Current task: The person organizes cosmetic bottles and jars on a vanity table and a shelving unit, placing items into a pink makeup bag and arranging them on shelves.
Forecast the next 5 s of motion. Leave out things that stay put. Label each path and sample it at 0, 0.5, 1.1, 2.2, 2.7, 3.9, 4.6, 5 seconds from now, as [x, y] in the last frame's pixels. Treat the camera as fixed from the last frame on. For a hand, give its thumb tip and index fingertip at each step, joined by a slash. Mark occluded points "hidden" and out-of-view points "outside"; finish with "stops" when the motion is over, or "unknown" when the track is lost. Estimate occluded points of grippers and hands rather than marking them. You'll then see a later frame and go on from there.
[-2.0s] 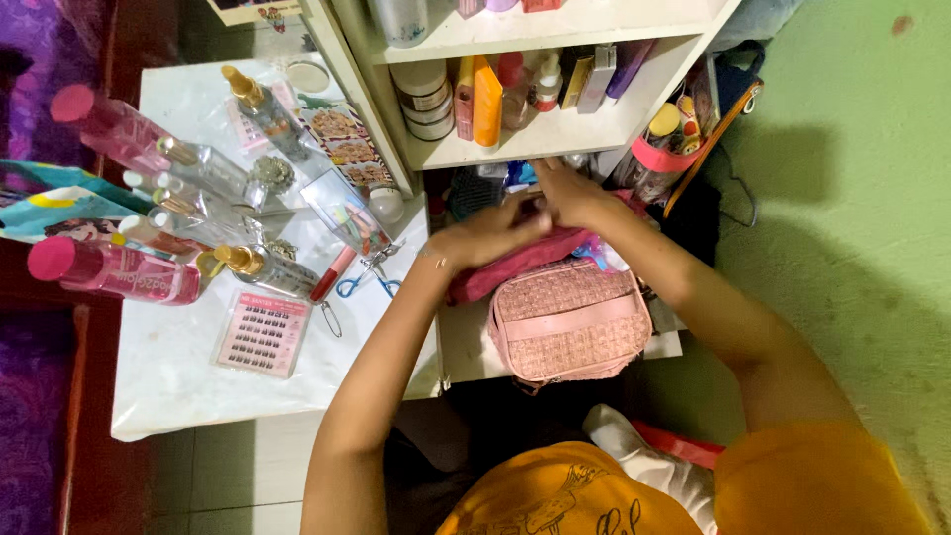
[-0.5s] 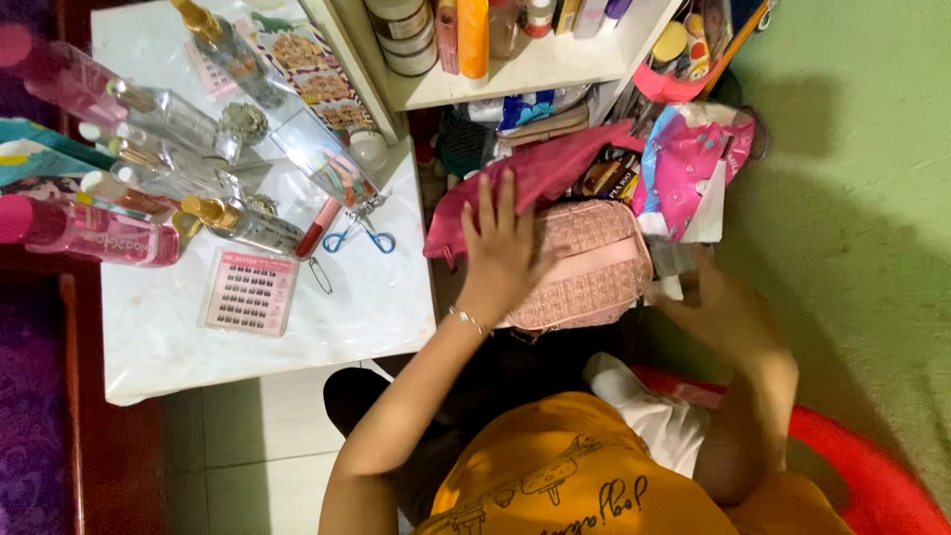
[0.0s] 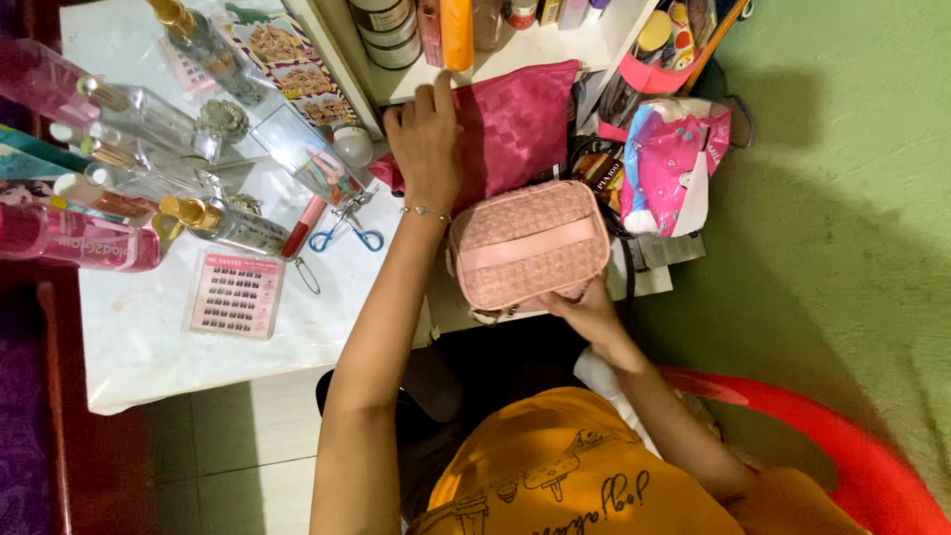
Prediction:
pink quilted makeup bag: [529, 247] [507, 250] [509, 264] [495, 281] stops
magenta fabric pouch: [498, 134] [486, 160] [470, 165] [509, 170] stops
silver bottle with blue cap: outside outside outside outside outside [143, 225] [259, 347] [261, 327]
small lilac bottle: hidden hidden hidden outside outside [336, 74] [314, 289] [303, 311]
small pink bottle with white cap: hidden hidden hidden outside outside [416, 69] [363, 282] [364, 299]
left hand: [457, 133]/[444, 78] [523, 305]/[538, 229] [501, 298]/[515, 255] [470, 165]/[397, 75] outside [340, 201]/[284, 167] [350, 308]/[310, 295] [348, 294]/[307, 275]
right hand: [542, 296]/[570, 256] [521, 302]/[543, 258] [510, 163]/[521, 126] outside outside [381, 133]/[382, 84] [351, 293]/[351, 252] [382, 301]/[376, 252]

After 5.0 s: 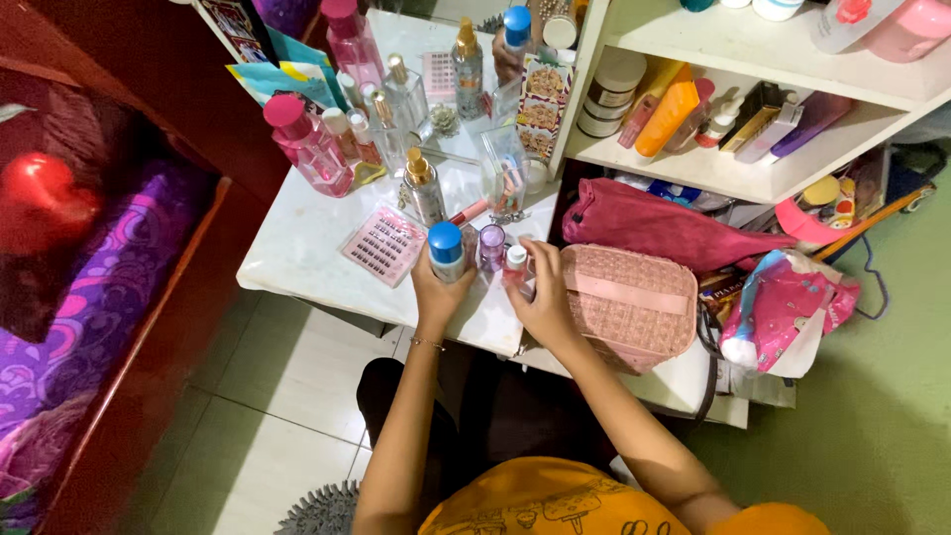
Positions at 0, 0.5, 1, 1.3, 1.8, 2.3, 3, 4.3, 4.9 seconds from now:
silver bottle with blue cap: [446, 250] [443, 261] [425, 243] [435, 236] stops
pale yellow bottle: outside outside outside outside outside outside hidden [469, 309] [455, 286]
white tube with red logo: outside outside outside outside outside outside outside [599, 278] [519, 281]
left hand: [474, 266]/[450, 237] [475, 272]/[440, 247] [455, 263]/[409, 237] [444, 322]/[391, 292] [717, 3]/outside outside outside [503, 312]/[463, 282] [480, 302]/[441, 278]
right hand: [504, 281]/[523, 239] [505, 275]/[520, 237] [517, 282]/[532, 241] [588, 257]/[613, 213] outside outside outside [537, 291]/[555, 260] [487, 305]/[524, 261]

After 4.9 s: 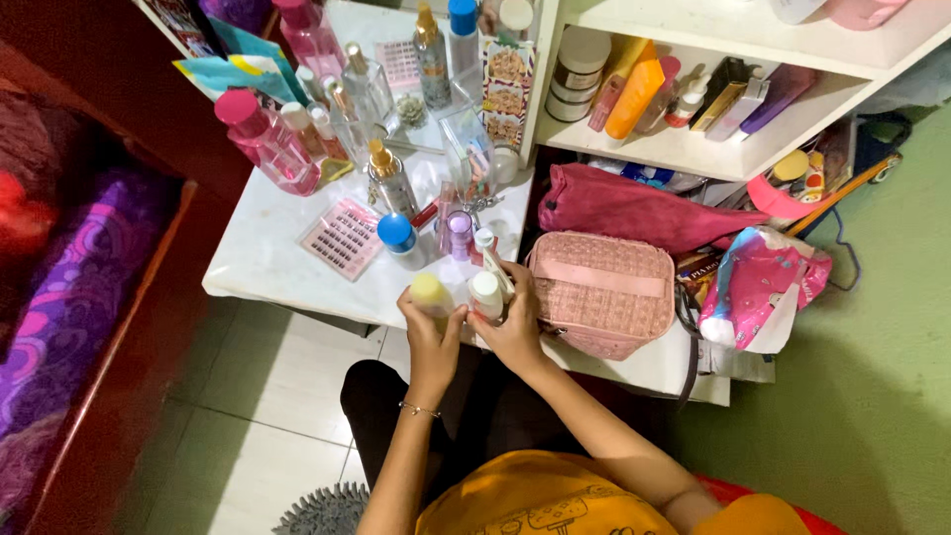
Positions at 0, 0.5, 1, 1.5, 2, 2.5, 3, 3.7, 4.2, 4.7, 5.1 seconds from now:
pale yellow bottle: [429, 293] [429, 288] [422, 273] [412, 309] stops
white tube with red logo: [489, 288] [473, 288] [458, 277] [455, 306] stops
green tube with yellow stripes: outside outside outside outside outside outside outside outside [596, 206] [327, 348] [361, 324]
black sachet: hidden hidden hidden hidden hidden hidden hidden hidden hidden [370, 323] [393, 301]
blue roll-on deodorant: outside outside outside outside outside outside outside outside [669, 261] [558, 218] [507, 219]
frosted bottle with white cap: outside outside outside outside outside outside outside outside [727, 167] [609, 214] [546, 219]
left hand: [459, 306]/[417, 283] [456, 309]/[419, 290] [449, 298]/[416, 276] [510, 370]/[477, 363] outside outside outside [764, 75]/outside [643, 250]/[611, 209] [370, 324]/[350, 323] [397, 314]/[375, 310]
right hand: [466, 309]/[502, 262] [475, 317]/[498, 272] [461, 300]/[487, 262] [614, 247]/[666, 204] outside outside outside [729, 32]/outside [679, 299]/[678, 201] [546, 238]/[573, 225] [501, 238]/[528, 218]

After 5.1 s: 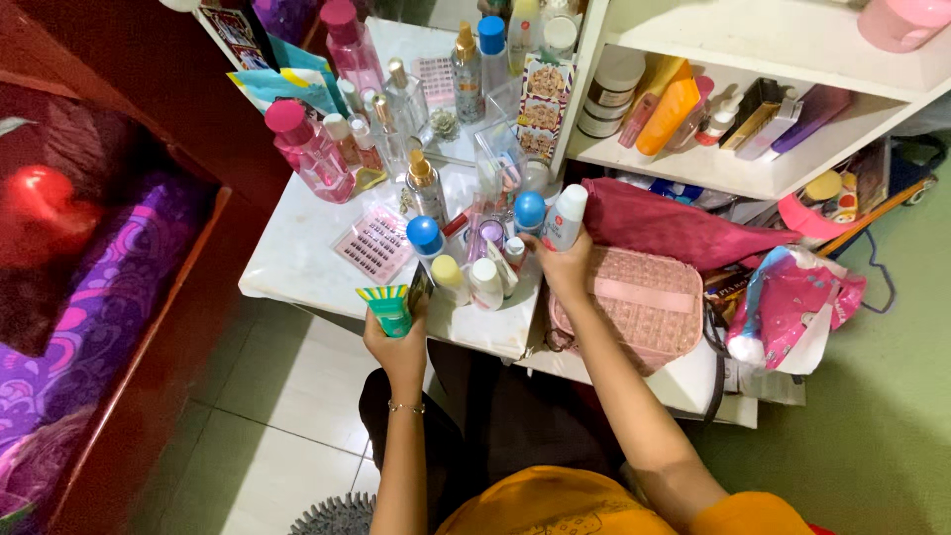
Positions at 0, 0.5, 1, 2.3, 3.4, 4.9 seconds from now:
green tube with yellow stripes: [388, 309] [391, 304] [402, 275] [391, 322] [385, 266] [417, 258]
frosted bottle with white cap: [565, 217] [589, 250] [526, 319] [502, 296] [500, 294] [510, 294]
left hand: [424, 299]/[403, 295] [424, 304]/[403, 294] [418, 294]/[392, 277] [413, 336]/[392, 317] [409, 276]/[384, 271] [432, 272]/[408, 254]
right hand: [522, 234]/[547, 216] [566, 248]/[577, 230] [520, 335]/[533, 311] [501, 320]/[513, 299] [501, 331]/[525, 298] [504, 328]/[528, 309]

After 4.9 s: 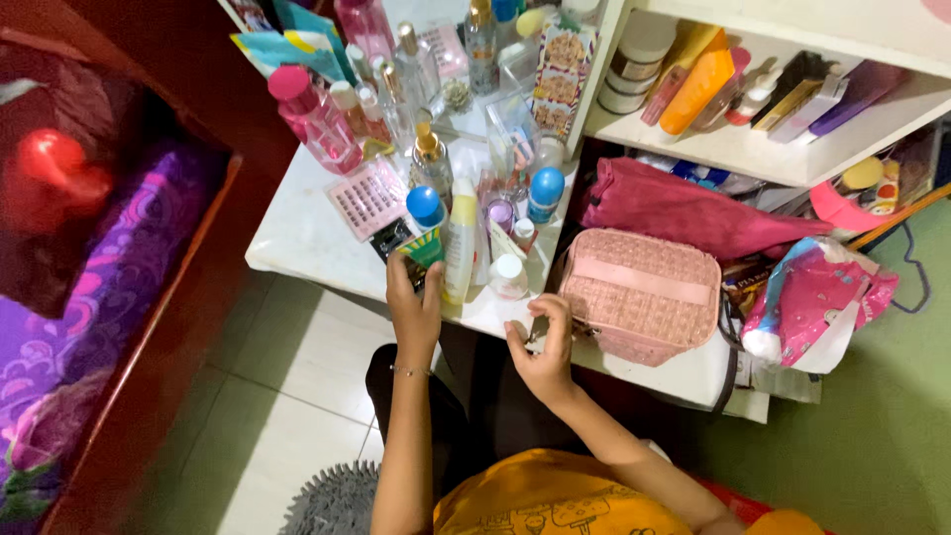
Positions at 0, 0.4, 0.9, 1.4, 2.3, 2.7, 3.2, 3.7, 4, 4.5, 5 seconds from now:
round pink jar: hidden outside outside outside [841, 242] [630, 310] [555, 330] [543, 333] [537, 327] [530, 311] [533, 304]
small coral square container: hidden outside outside outside [855, 193] [552, 328] [499, 341] [492, 335] [487, 327] [473, 316] [475, 289]
left hand: [438, 264]/[415, 245] [458, 288]/[411, 288] [886, 121]/[890, 62] outside [840, 234]/[830, 156] [552, 347]/[535, 306] [517, 358]/[485, 322] [506, 352]/[474, 319] [498, 348]/[467, 315] [485, 335]/[455, 303] [486, 340]/[445, 316]
right hand: [510, 323]/[534, 305] [591, 293]/[624, 274] [916, 13]/outside outside [756, 224]/[932, 141] [593, 324]/[621, 272] [535, 356]/[571, 292] [522, 355]/[554, 306] [515, 351]/[546, 302] [508, 336]/[542, 288] [524, 343]/[560, 285]

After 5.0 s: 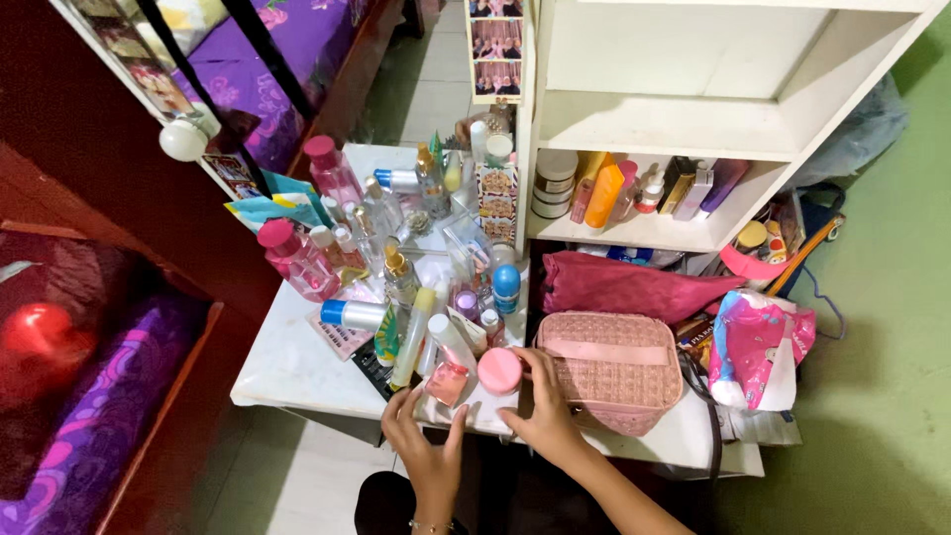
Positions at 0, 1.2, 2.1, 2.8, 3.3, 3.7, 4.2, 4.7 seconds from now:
frosted bottle with white cap: [452, 343] [452, 343] [452, 343] [452, 343] [452, 343] [452, 343] [435, 316] [505, 146]
round pink jar: [499, 372] [533, 331] [582, 69] [556, 72] [556, 72] [556, 72] [556, 72] [533, 85]
left hand: [461, 412]/[420, 393] [533, 343]/[526, 339] [607, 132]/[590, 77] [601, 135]/[589, 71] [594, 252]/[580, 195] [439, 326]/[399, 294] [465, 338]/[438, 315] [512, 206]/[474, 162]
right hand: [496, 410]/[519, 349] [525, 349]/[543, 317] [614, 71]/[615, 26] [600, 82]/[589, 68] [604, 96]/[612, 62] [481, 306]/[486, 278] [478, 329]/[481, 299] [533, 108]/[549, 73]

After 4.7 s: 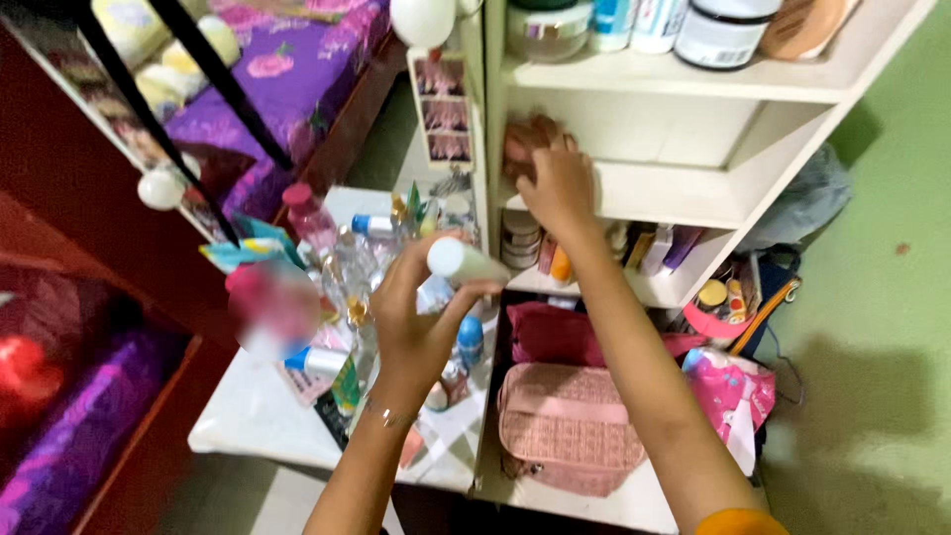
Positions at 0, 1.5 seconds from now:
round pink jar: [523, 149] [735, 143]
left hand: [490, 283]/[454, 241] [535, 161]/[533, 156]
right hand: [521, 174]/[536, 143] [552, 153]/[548, 141]

